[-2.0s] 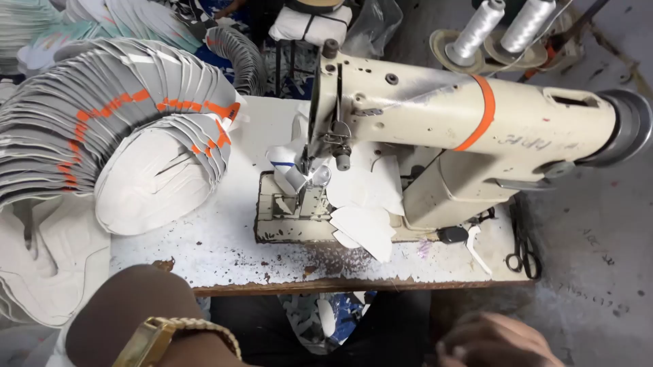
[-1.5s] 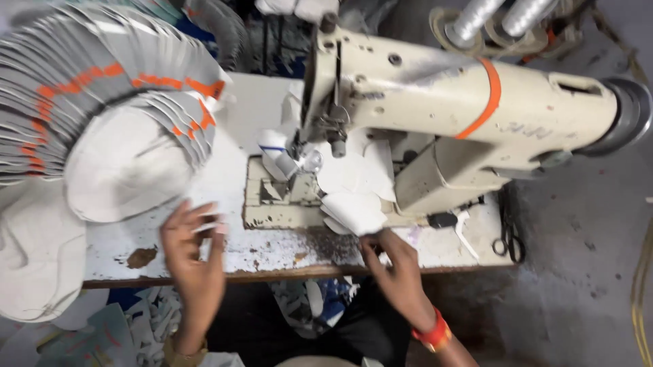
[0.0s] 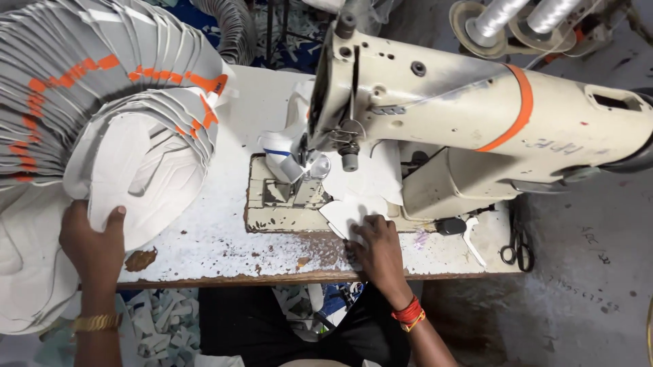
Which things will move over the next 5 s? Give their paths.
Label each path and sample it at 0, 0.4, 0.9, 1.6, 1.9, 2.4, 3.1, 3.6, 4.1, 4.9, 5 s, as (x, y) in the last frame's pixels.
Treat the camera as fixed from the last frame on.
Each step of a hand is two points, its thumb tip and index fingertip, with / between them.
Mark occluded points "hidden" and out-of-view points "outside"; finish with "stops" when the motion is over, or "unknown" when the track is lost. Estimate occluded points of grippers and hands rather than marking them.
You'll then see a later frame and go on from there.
grey and white shoe upper with orange heel tab: (138, 178) (142, 191) (118, 212) (178, 266) (242, 252) (248, 244) (254, 247) (273, 226) (296, 197) (279, 175) (279, 172)
grey and white shoe upper with orange heel tab: (286, 141) (286, 141) (286, 141) (286, 141) (286, 141) (286, 141) (286, 141) (286, 141) (286, 141) (292, 86) (292, 82)
small white heel stiffener piece: (352, 215) (355, 219) (366, 214) (216, 309) (262, 320) (274, 219) (271, 212) hidden hidden hidden hidden
left hand: (122, 210)/(98, 212) (117, 233)/(100, 229) (78, 263)/(86, 256) (197, 316)/(188, 284) (196, 265)/(221, 247) (231, 256)/(237, 230) (242, 248)/(247, 222) (274, 208)/(274, 191) (296, 178)/(287, 163) (289, 151)/(293, 136) (288, 148)/(292, 132)
right hand: (352, 244)/(355, 226) (355, 246)/(363, 226) (377, 234)/(378, 224) (253, 299)/(240, 295) (295, 305)/(279, 301) (297, 243)/(293, 208) (269, 285)/(275, 233) (300, 266)/(308, 221) (318, 232)/(323, 191) (293, 212)/(307, 173) (315, 201)/(315, 178)

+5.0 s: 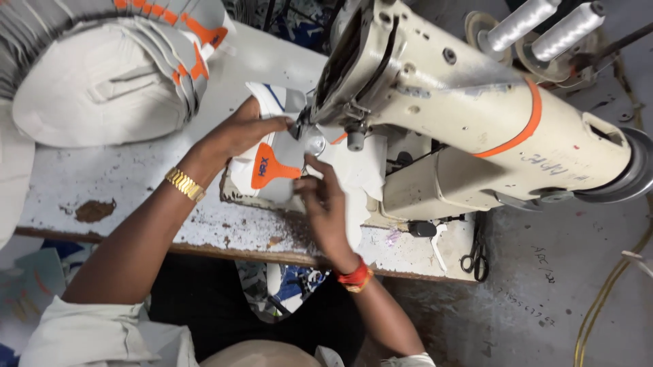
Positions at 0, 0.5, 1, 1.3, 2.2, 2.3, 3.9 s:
grey and white shoe upper with orange heel tab: (270, 148) (268, 149) (270, 152) (269, 170) (268, 138) (267, 133) (276, 109)
grey and white shoe upper with orange heel tab: (100, 87) (100, 87) (100, 87) (100, 87) (100, 87) (100, 87) (115, 111)
grey and white shoe upper with orange heel tab: (302, 53) (304, 40) hidden hidden hidden hidden hidden
small white heel stiffener piece: (341, 217) (341, 217) (341, 217) (341, 217) (341, 217) (341, 217) (331, 201)
left hand: (286, 124)/(293, 109) (286, 127)/(293, 109) (269, 173)/(250, 142) (281, 198)/(255, 141) (276, 135)/(265, 95) (276, 126)/(266, 86) (85, 129)/(58, 115)
right hand: (306, 183)/(310, 160) (351, 114)/(362, 93) (296, 211)/(300, 189) (288, 235)/(292, 220) (282, 175)/(288, 161) (283, 168)/(288, 157) (341, 228)/(334, 205)

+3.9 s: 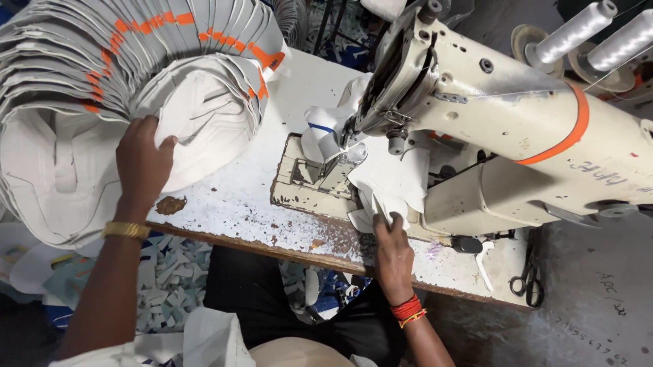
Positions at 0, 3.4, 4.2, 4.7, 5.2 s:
grey and white shoe upper with orange heel tab: (202, 122) (308, 189) stops
small white heel stiffener piece: (380, 207) (311, 234) (304, 232) (289, 234) (289, 248)
right hand: (388, 235)/(381, 212) (315, 250)/(312, 235) (312, 250)/(313, 238) (304, 249)/(303, 239) (317, 255)/(298, 239)

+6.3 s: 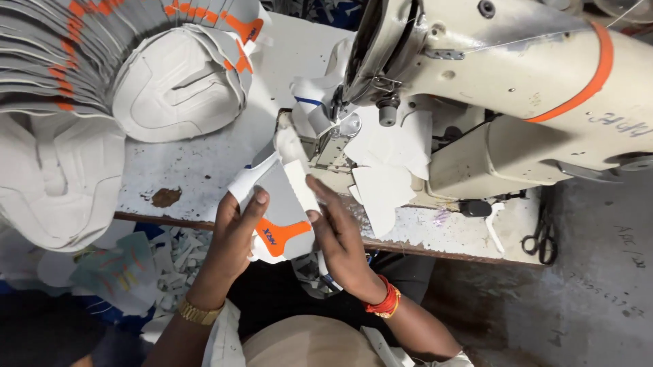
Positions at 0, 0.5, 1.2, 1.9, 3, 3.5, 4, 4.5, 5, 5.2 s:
grey and white shoe upper with orange heel tab: (273, 199) (279, 205) (314, 168) (304, 141) (308, 135) (304, 154) (296, 125) (299, 101) (316, 87) (305, 91)
small white heel stiffener piece: (384, 197) (384, 197) (384, 197) (384, 197) (384, 197) (384, 197) (384, 197) (384, 197) (375, 179) (370, 176)
left hand: (263, 196)/(271, 182) (265, 194)/(277, 181) (320, 147)/(313, 127) (324, 119)/(329, 102) (307, 145)/(289, 114) (317, 175)/(297, 122) (308, 134)/(291, 85) (313, 79)/(288, 29) (328, 67)/(310, 22) (224, 63)/(197, 45)
right hand: (312, 217)/(312, 181) (288, 243)/(300, 189) (331, 200)/(343, 155) (317, 175)/(339, 137) (329, 187)/(335, 169) (319, 215)/(321, 207) (310, 178)/(316, 170) (324, 143)/(328, 136) (352, 204)/(367, 184) (359, 200)/(364, 182)

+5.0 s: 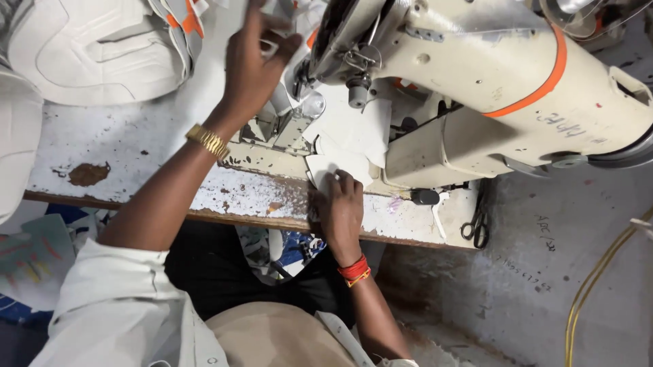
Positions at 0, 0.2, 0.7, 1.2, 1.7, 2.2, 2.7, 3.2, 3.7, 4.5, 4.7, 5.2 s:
grey and white shoe upper with orange heel tab: (286, 71) (275, 75) (275, 75) (275, 75) (275, 75) (275, 75) (275, 75) (275, 75) (275, 75) (275, 75) (275, 75) outside
grey and white shoe upper with orange heel tab: (97, 51) (97, 51) (80, 52) (167, 111) (204, 197) (204, 193) (235, 190) (238, 191) (261, 168) (264, 118) (268, 115) (265, 121)
small white heel stiffener piece: (337, 171) (333, 169) (349, 194) (297, 222) (228, 228) (274, 224) (261, 174) hidden hidden hidden hidden hidden
left hand: (297, 53)/(281, 2) (181, 33)/(150, 8) (166, 14)/outside (238, 105)/(232, 89) (190, 245)/(181, 221) (187, 192)/(194, 169) (228, 193)/(232, 166) (237, 187)/(242, 160) (273, 149)/(269, 128) (281, 95)/(288, 80) (282, 88)/(291, 69) (277, 89)/(281, 66)
right hand: (313, 196)/(330, 176) (321, 192)/(327, 174) (348, 205)/(351, 204) (302, 229)/(300, 225) (239, 259)/(236, 250) (280, 229)/(273, 217) (272, 206)/(270, 168) (249, 226)/(263, 167) (283, 205)/(298, 155) (272, 153)/(296, 123) (308, 144)/(317, 125) (360, 60)/(360, 45)

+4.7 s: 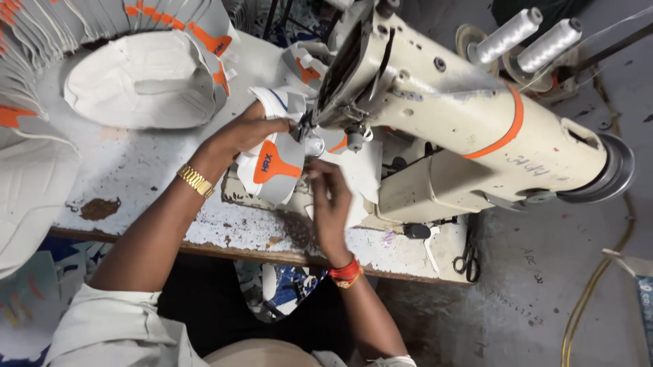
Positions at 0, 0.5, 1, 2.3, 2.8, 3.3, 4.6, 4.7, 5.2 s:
grey and white shoe upper with orange heel tab: (309, 66) (333, 30) hidden hidden hidden hidden hidden hidden hidden
grey and white shoe upper with orange heel tab: (273, 148) (270, 153) (275, 157) (277, 137) (303, 104) (285, 124) stops
grey and white shoe upper with orange heel tab: (143, 82) (143, 82) (143, 82) (143, 82) (143, 82) (143, 82) (207, 207) (208, 205) (235, 212)
small white heel stiffener piece: hidden hidden hidden hidden hidden hidden (238, 262) (239, 269) (264, 190)
left hand: (288, 125)/(297, 110) (284, 125)/(289, 107) (274, 168)/(256, 133) (286, 133)/(274, 96) (312, 111)/(313, 38) (219, 69)/(180, 42) (165, 240)/(178, 219) (173, 217)/(188, 200) (224, 217)/(227, 189)
right hand: (311, 173)/(319, 156) (355, 105)/(355, 93) (297, 201)/(303, 188) (294, 174)/(298, 160) (335, 167)/(337, 157) (329, 175)/(324, 152) (253, 249)/(249, 252) (256, 258)/(253, 260) (286, 202)/(284, 175)

